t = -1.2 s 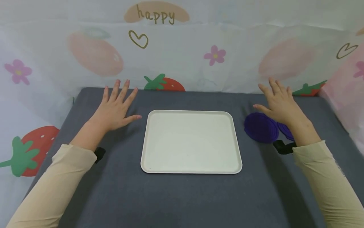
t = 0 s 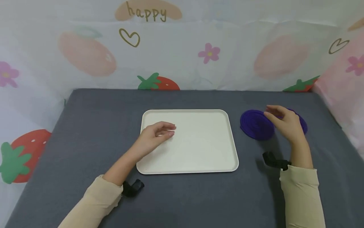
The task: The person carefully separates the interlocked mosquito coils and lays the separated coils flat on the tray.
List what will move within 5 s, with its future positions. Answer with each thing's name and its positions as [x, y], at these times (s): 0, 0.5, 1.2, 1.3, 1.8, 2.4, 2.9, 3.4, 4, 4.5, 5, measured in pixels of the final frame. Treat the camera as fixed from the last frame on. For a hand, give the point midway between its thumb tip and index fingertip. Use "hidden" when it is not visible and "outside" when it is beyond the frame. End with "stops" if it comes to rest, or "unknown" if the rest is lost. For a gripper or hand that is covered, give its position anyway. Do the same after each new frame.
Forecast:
purple spiral mosquito coil: [257, 125] [257, 125] [257, 125] [257, 125] [257, 125] [261, 126] [258, 124] [241, 127] [218, 127] [203, 129] [195, 128]
purple spiral mosquito coil: [257, 125] [257, 125] [257, 125] [257, 125] [257, 125] [261, 126] [258, 124] [241, 127] [218, 127] [203, 129] [195, 128]
left hand: [173, 129] [203, 138] [237, 131] [238, 132] [237, 132] [236, 132] [238, 130] [230, 129] [209, 129] [195, 129] [187, 130]
right hand: [258, 110] [264, 124] [270, 126] [270, 126] [270, 128] [272, 127] [270, 126] [252, 125] [224, 129] [206, 130] [198, 129]

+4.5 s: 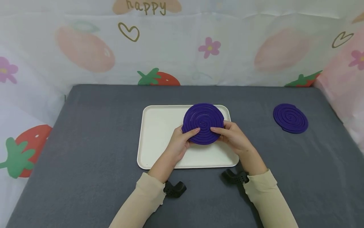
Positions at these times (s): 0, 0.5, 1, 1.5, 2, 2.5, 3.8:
purple spiral mosquito coil: [203, 124] [195, 124] stops
purple spiral mosquito coil: [203, 124] [195, 124] stops
left hand: [195, 125] [187, 125] [188, 127] stops
right hand: [206, 126] [198, 124] stops

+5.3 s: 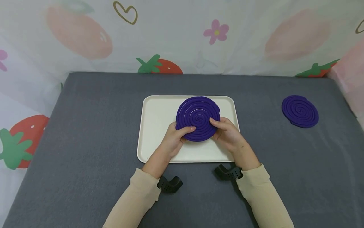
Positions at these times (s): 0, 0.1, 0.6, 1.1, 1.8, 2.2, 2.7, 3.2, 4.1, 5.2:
purple spiral mosquito coil: [198, 118] [198, 119] [199, 118] [198, 119] [200, 118] [199, 117] [197, 115] [197, 113] stops
purple spiral mosquito coil: [198, 118] [198, 119] [199, 118] [198, 119] [200, 118] [199, 117] [197, 115] [197, 113] [199, 112] [199, 110]
left hand: [192, 123] [192, 122] [192, 122] [191, 123] [191, 122] [190, 121] [189, 119] [184, 114] [182, 113] [181, 112]
right hand: [203, 118] [203, 118] [204, 118] [203, 118] [205, 117] [204, 115] [205, 115] [209, 114] [211, 114] [209, 117]

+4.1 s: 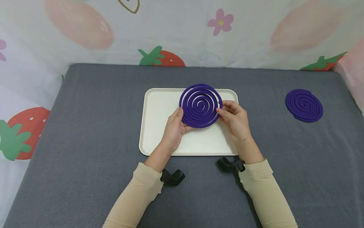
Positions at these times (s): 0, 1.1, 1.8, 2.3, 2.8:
purple spiral mosquito coil: [200, 106] [198, 104] [195, 102] [184, 98] [176, 99]
purple spiral mosquito coil: [201, 106] [201, 103] [204, 102] [208, 99] [212, 96]
left hand: [184, 107] [183, 105] [182, 105] [175, 104] [170, 104]

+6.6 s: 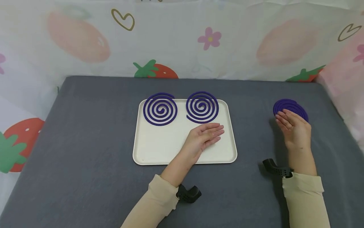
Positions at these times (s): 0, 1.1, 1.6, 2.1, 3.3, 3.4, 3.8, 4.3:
purple interlocked double mosquito coil: [291, 112] [291, 112] [288, 113] [285, 113] [282, 127] [282, 128] [267, 127] [242, 121]
left hand: [213, 127] [256, 128] [253, 132] [252, 133] [251, 134] [252, 134] [250, 128] [230, 122]
right hand: [276, 111] [305, 117] unknown

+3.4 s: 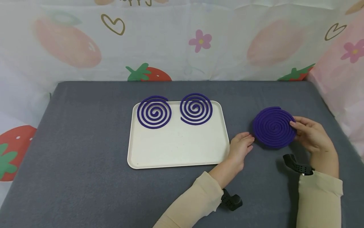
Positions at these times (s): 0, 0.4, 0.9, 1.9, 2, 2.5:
purple interlocked double mosquito coil: [275, 127] [259, 126] [235, 121] [207, 119] [205, 119] [194, 119]
left hand: [246, 134] [244, 128] [224, 123] [197, 120] [195, 120] [184, 121]
right hand: [280, 121] [266, 117] [242, 113] [212, 115] [211, 114] [200, 115]

